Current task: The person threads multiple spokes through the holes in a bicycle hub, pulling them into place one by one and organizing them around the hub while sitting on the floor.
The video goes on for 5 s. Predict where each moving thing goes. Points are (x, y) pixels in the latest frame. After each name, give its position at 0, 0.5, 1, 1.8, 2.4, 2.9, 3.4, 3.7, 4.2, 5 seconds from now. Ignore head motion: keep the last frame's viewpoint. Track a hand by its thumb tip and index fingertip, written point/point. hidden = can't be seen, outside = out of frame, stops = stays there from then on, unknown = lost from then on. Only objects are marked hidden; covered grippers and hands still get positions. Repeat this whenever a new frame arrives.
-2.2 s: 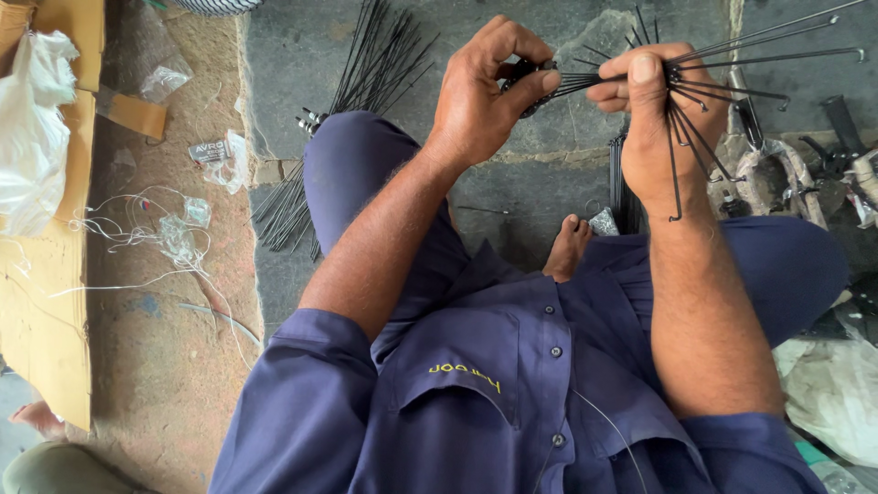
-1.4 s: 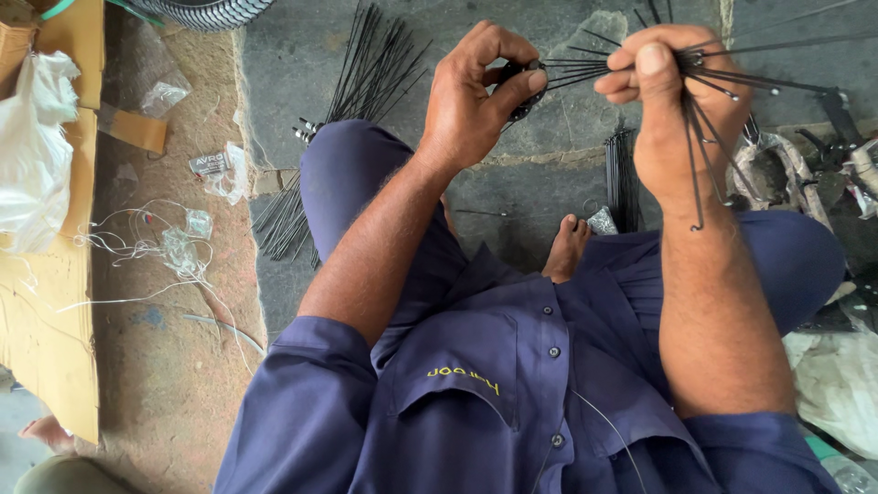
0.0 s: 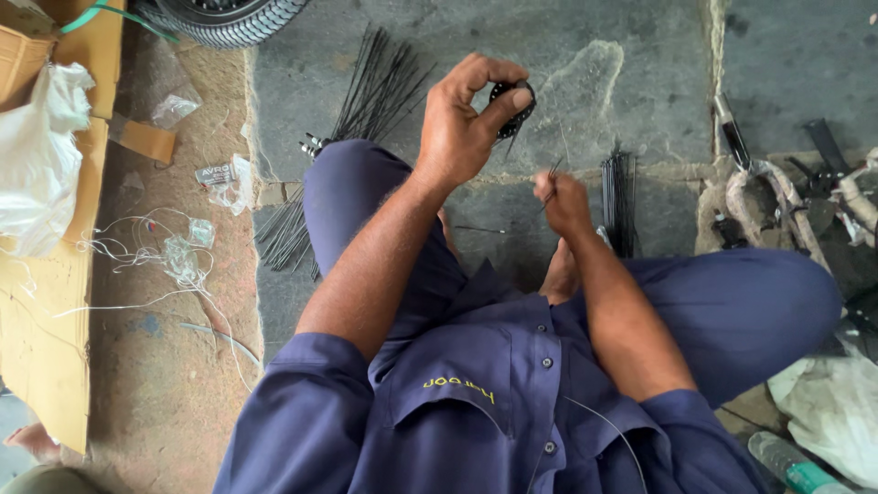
black bicycle hub: (510, 107) (514, 109) (519, 114) (520, 112) (529, 120) (528, 120) (531, 122) (529, 124) (541, 130) (538, 127)
bunch of black spokes: (553, 181) (716, 70) (764, 70) (744, 75) (702, 43) (735, 55) (744, 63) (723, 56) (622, 68) (672, 86)
left hand: (527, 95)/(520, 82) (531, 95)/(531, 77) (535, 100)/(537, 83) (536, 101)/(538, 82) (542, 107)/(548, 90) (545, 108)/(550, 90) (546, 108)/(551, 90) (543, 107)/(551, 89) (554, 119)/(565, 102) (546, 113)/(558, 97)
right hand: (539, 175)/(539, 183) (735, 54)/(705, 56) (775, 68)/(736, 65) (757, 70)/(716, 70) (706, 41)/(659, 58) (746, 40)/(686, 71) (759, 51)/(705, 68) (734, 46)/(692, 72) (594, 60)/(608, 78) (644, 69)/(627, 78)

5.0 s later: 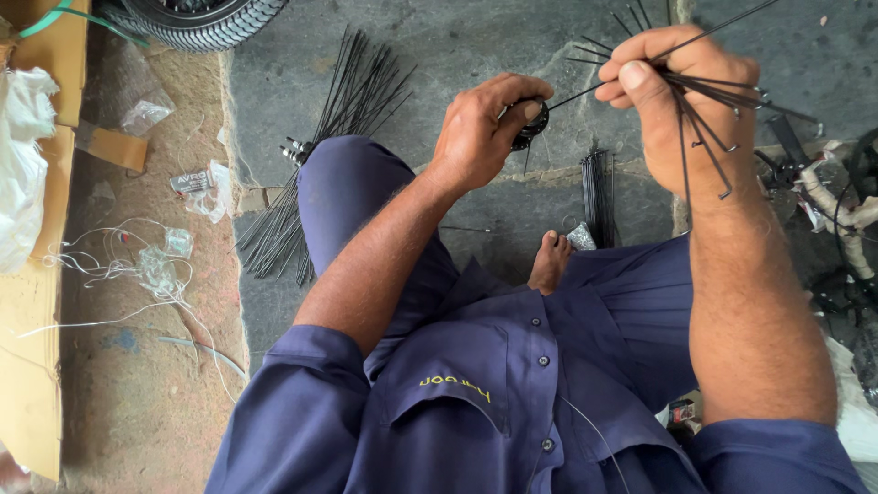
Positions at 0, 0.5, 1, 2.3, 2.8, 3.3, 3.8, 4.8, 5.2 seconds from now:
black bicycle hub: (530, 121) (532, 122) (528, 119) (530, 123) (529, 125) (530, 125) (530, 125) (524, 120) (543, 132)
bunch of black spokes: (664, 74) (614, 116) (714, 62) (694, 72) (642, 75) (643, 109) (574, 139) (569, 131) (596, 119)
right hand: (637, 58)/(620, 68) (581, 90)/(571, 102) (705, 61)/(681, 71) (669, 70)/(658, 64) (626, 62)/(610, 67) (605, 94)/(603, 102) (539, 136)/(543, 119) (547, 125)/(543, 116) (575, 103)/(575, 100)

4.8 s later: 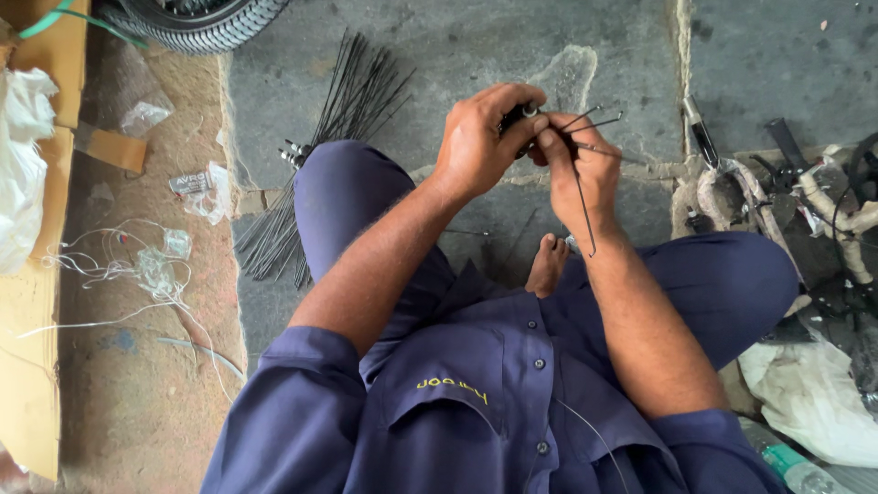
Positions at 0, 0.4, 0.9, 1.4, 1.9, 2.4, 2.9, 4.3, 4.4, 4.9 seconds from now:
black bicycle hub: (521, 126) (541, 138) (531, 141) (531, 139) (532, 142) (530, 141) (533, 146) (530, 138) (530, 137) (527, 130)
bunch of black spokes: (567, 137) (593, 126) (698, 13) hidden hidden hidden hidden (713, 84) (709, 84) (680, 136)
left hand: (541, 118)/(536, 95) (547, 112)/(559, 95) (546, 123)/(553, 107) (549, 119)/(555, 103) (548, 122)/(554, 107) (544, 121)/(550, 105) (547, 130)/(554, 112) (539, 124)/(549, 102) stops
right hand: (544, 131)/(541, 122) (572, 110)/(573, 107) (800, 15)/(760, 20) (851, 49)/(814, 35) (865, 55)/(826, 31) (857, 59)/(817, 37) (665, 37)/(647, 37) (712, 67)/(666, 79) (705, 70)/(661, 72) (642, 100)/(618, 100)

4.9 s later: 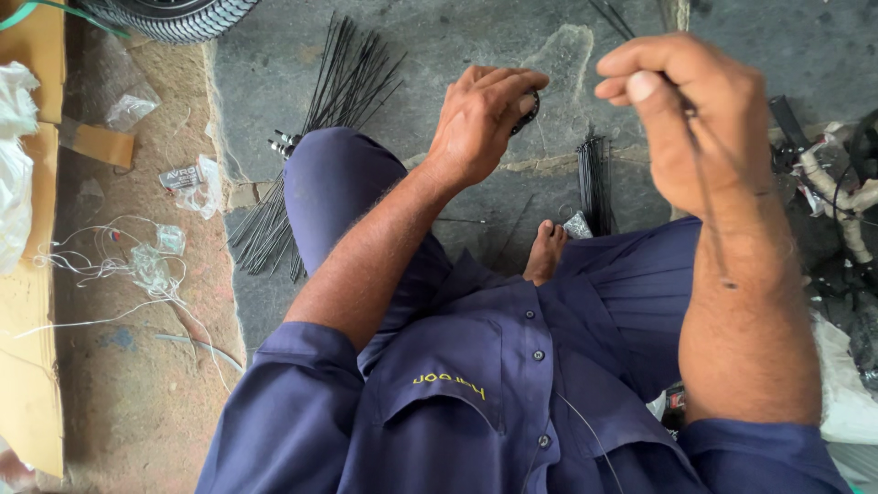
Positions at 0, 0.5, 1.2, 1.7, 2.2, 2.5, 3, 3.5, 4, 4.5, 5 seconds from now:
black bicycle hub: (524, 111) (522, 113) (520, 113) (531, 122) (553, 141) (576, 135) (585, 132) (600, 101) (621, 11) (553, 75) (508, 91)
bunch of black spokes: (683, 110) (734, 63) (775, 71) (636, 121) (567, 146) (580, 153) (655, 73) (651, 105) (668, 120) (713, 132) (725, 130)
left hand: (531, 99)/(541, 78) (528, 98)/(537, 81) (527, 96)/(536, 80) (538, 108)/(549, 90) (566, 110)/(579, 88) (596, 130)/(618, 100) (511, 83)/(555, 41) (548, 82)/(615, 117) (583, 110)/(577, 118) (505, 41)/(492, 54) (455, 57)/(440, 75)
right hand: (644, 73)/(618, 74) (744, 59)/(682, 75) (792, 62)/(722, 90) (597, 24)/(624, 53) (528, 171)/(546, 145) (540, 137)/(548, 127) (610, 54)/(636, 57) (644, 30)/(659, 40) (625, 119)/(673, 45) (699, 123)/(683, 124) (708, 123)/(719, 115)

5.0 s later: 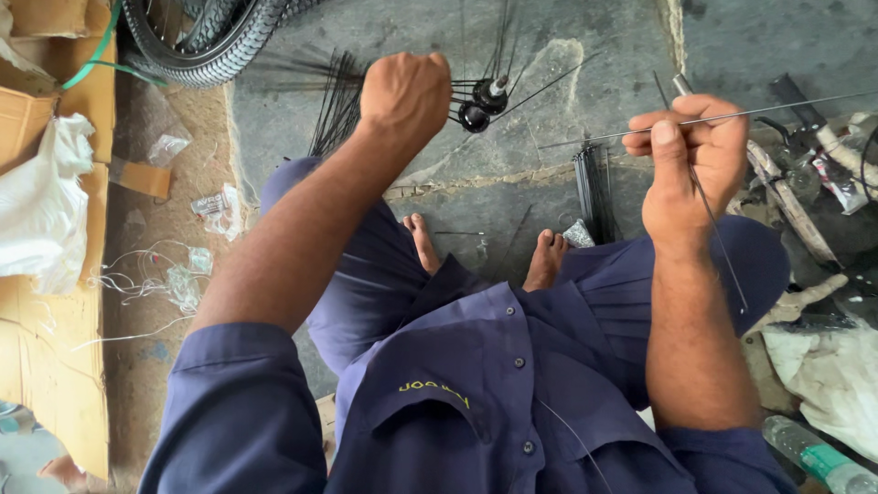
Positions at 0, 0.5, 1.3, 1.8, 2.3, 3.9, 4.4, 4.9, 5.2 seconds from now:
black bicycle hub: (483, 104) (482, 104) (489, 100) (494, 100) hidden (486, 99) (489, 88) (492, 77) (495, 65)
bunch of black spokes: (682, 129) (573, 102) (593, 133) (541, 122) hidden hidden hidden hidden hidden
thick bunch of black spokes: (595, 195) (595, 195) (595, 195) (595, 195) (595, 195) (595, 195) (595, 195) (595, 195) (612, 170)
single black spoke: (516, 236) (516, 236) (516, 236) (516, 236) (520, 238) (587, 38) hidden hidden hidden
right hand: (663, 123)/(676, 114) (550, 103)/(553, 97) (586, 122)/(563, 114) (506, 108)/(517, 98) (526, 224)/(536, 227) (555, 61)/(576, 54) unknown

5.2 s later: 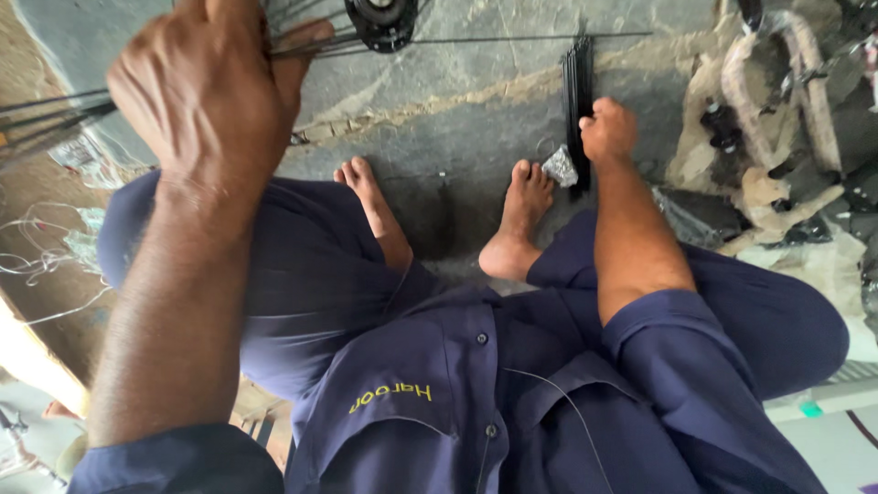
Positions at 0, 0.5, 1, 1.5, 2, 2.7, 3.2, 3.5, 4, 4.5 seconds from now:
black bicycle hub: (383, 18) (399, 23) (384, 30) (403, 92) (412, 157) (415, 184) (417, 178) (411, 171) stops
thick bunch of black spokes: (583, 110) (626, 87) (689, 85) outside outside hidden (461, 397) outside (573, 304) (670, 317)
left hand: (316, 34)/(239, 37) (298, 29)/(260, 15) (309, 56)/(245, 69) (348, 95)/(269, 94) (363, 138)/(294, 114) (372, 162)/(301, 138) (365, 157)/(304, 134) (369, 151)/(290, 142) (370, 160)/(291, 149) (364, 155)/(283, 147)
right hand: (583, 119)/(596, 108) (608, 109)/(610, 106) (665, 69)/(670, 65) outside (834, 223)/(841, 196) (536, 273)/(519, 224) (439, 224)/(444, 195) (535, 212)/(527, 195) (478, 200)/(481, 201) (546, 201)/(530, 190)

